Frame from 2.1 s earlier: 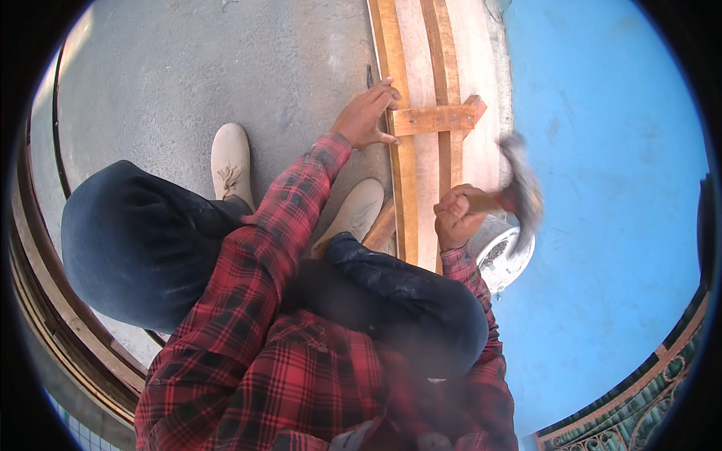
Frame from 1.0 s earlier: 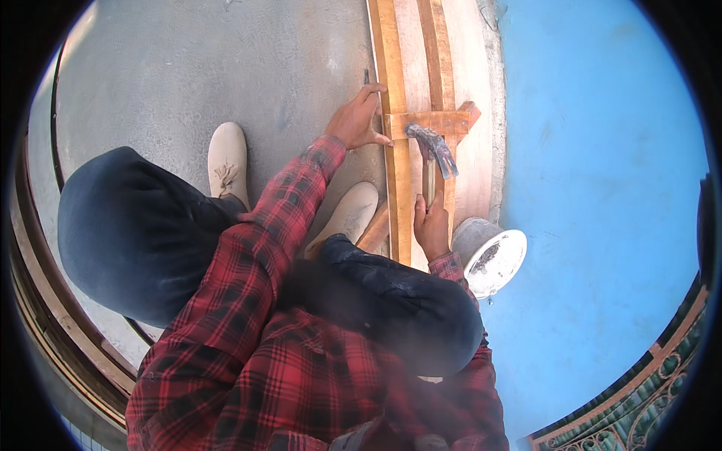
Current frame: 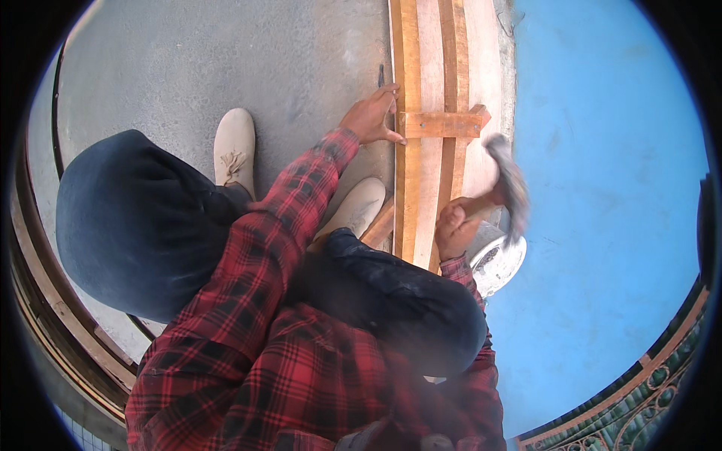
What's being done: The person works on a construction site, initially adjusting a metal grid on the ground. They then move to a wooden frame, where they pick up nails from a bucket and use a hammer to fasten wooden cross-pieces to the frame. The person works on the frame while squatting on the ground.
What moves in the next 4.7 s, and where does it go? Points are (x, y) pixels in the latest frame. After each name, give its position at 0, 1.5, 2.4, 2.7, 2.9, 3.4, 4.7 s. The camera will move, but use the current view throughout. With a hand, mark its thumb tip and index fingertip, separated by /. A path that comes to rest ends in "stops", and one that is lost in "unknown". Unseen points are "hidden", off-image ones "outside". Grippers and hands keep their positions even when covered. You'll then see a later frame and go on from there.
claw hammer with wooden handle: (496, 196) (584, 273) (468, 166) (433, 178) (435, 183) (500, 255) (487, 265)
long wooden batten: hidden hidden hidden hidden hidden (408, 385) (388, 400)
left hand: (401, 142)/(388, 111) (398, 144)/(389, 106) (401, 156)/(389, 99) (405, 154)/(387, 100) (406, 139)/(385, 103) (412, 109)/(386, 86) (572, 225)/(576, 228)
right hand: (465, 215)/(479, 198) (512, 230)/(511, 209) (450, 202)/(447, 209) (423, 205)/(431, 206) (421, 217)/(426, 219) (471, 264)/(478, 272) (347, 352)/(361, 364)

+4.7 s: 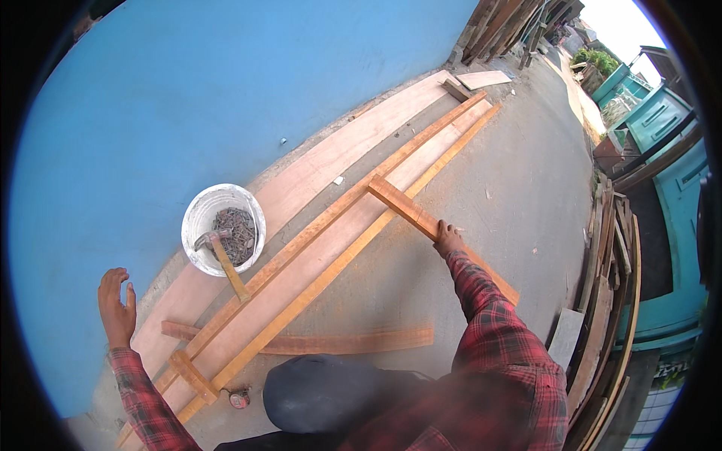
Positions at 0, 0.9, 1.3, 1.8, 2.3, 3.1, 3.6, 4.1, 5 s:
long wooden batten: (440, 235) (393, 318) (393, 318) (393, 318) (393, 318) (393, 318) (408, 256) (366, 295) (413, 284)
left hand: (125, 287)/(123, 279) (146, 342)/(142, 334) (123, 311)/(119, 304) (139, 311)/(134, 296) (139, 305)/(134, 295) (138, 330)/(135, 323) (127, 320)/(124, 313) (125, 319)/(122, 313) (124, 315)/(121, 306)
right hand: (433, 250)/(441, 223) (409, 224)/(420, 196) (296, 338)/(300, 317) (283, 426)/(263, 410) (292, 433)/(267, 418) (404, 242)/(425, 215) (443, 241)/(435, 231) (437, 218)/(423, 219) (477, 165)/(447, 183)

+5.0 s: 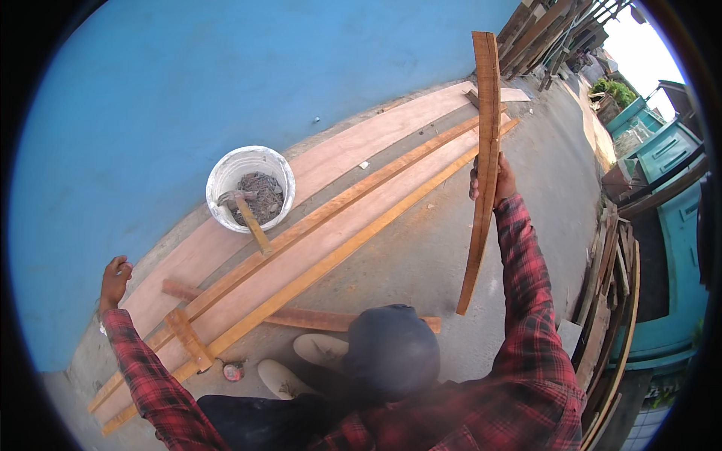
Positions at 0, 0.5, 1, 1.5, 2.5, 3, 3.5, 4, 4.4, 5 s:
long wooden batten: (487, 175) (470, 172) (473, 165) (471, 162) (257, 218) (240, 220) (241, 220) (258, 224) (358, 179) (390, 188)
left hand: (127, 265)/(125, 257) (126, 268)/(123, 261) (126, 267)/(124, 259) (125, 270)/(122, 262) (215, 146)/(188, 129) (158, 173)/(180, 146) (163, 173)/(182, 156) (174, 153)/(193, 131) (111, 179)/(123, 169) (115, 299)/(114, 297)
right hand: (503, 150)/(475, 164) (490, 143)/(460, 153) (497, 134)/(466, 140) (493, 133)/(464, 139) (301, 260)/(309, 216) (288, 261)/(297, 226) (284, 258)/(290, 225) (307, 262)/(313, 212) (364, 205)/(376, 166) (391, 189)/(403, 164)

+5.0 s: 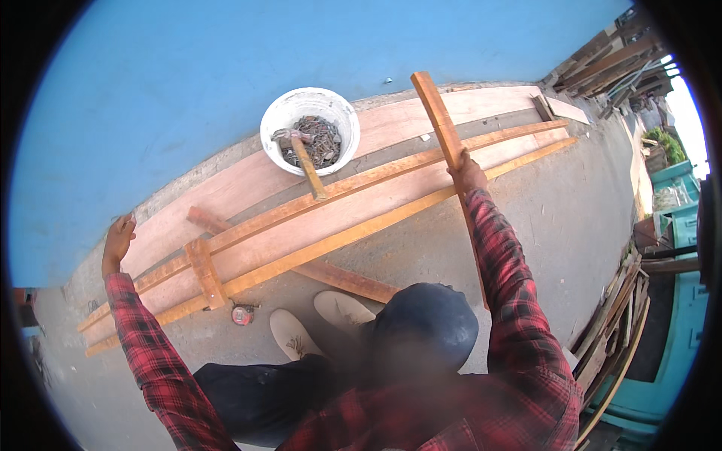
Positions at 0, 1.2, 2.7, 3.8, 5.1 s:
long wooden batten: (458, 169) (458, 151) stops
left hand: (141, 215)/(140, 214) (187, 175)/(185, 170) (171, 197)/(165, 192) (197, 250)/(196, 236) (182, 241)/(183, 243)
right hand: (458, 171)/(475, 150) (283, 259)/(263, 236) (305, 283)/(289, 266) (302, 282)/(286, 266) (297, 282)/(282, 263)

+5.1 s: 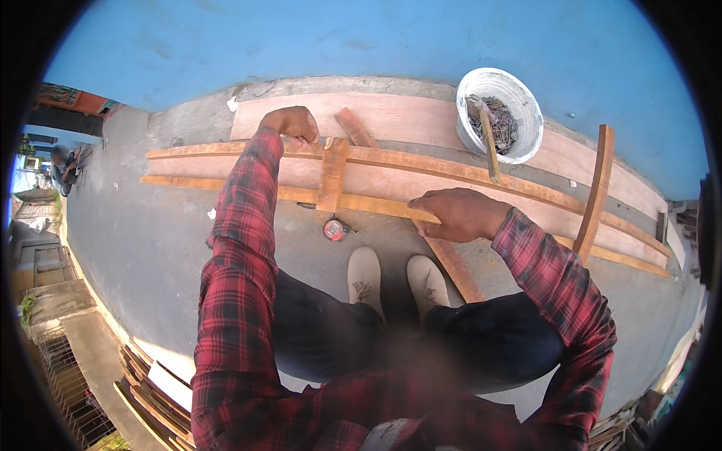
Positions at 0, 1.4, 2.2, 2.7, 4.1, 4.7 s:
left hand: (314, 129)/(313, 132) (327, 112)/(326, 98) (354, 139)/(338, 136) (364, 147)/(361, 135) unknown
right hand: (425, 231)/(416, 205) (427, 229)/(419, 202) (440, 235)/(433, 211) (484, 206)/(480, 170) unknown

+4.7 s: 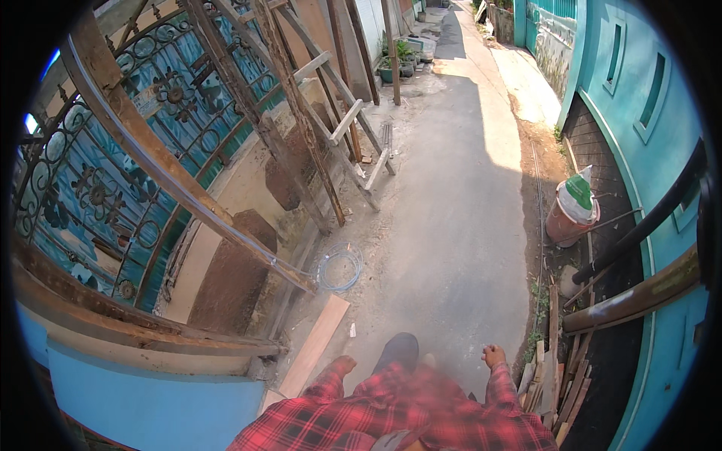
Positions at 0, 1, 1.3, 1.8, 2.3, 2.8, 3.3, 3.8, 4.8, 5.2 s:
left hand: (361, 363)/(359, 359) (406, 100)/(404, 102) (399, 143)/(397, 149) (365, 58)/(364, 59) (327, 89)/(327, 94) (304, 96)/(305, 100) (240, 90)/(239, 93) (257, 107)/(259, 109) (216, 121)/(218, 123) (201, 121)/(202, 123)
right hand: (488, 349)/(489, 346) (486, 150)/(488, 155) (427, 74)/(426, 76) (421, 91)/(422, 93) (343, 68)/(343, 69) (309, 76)/(311, 78) (284, 89)/(287, 90) (233, 91)/(233, 93) (220, 103)/(221, 104) (206, 108)/(207, 110)

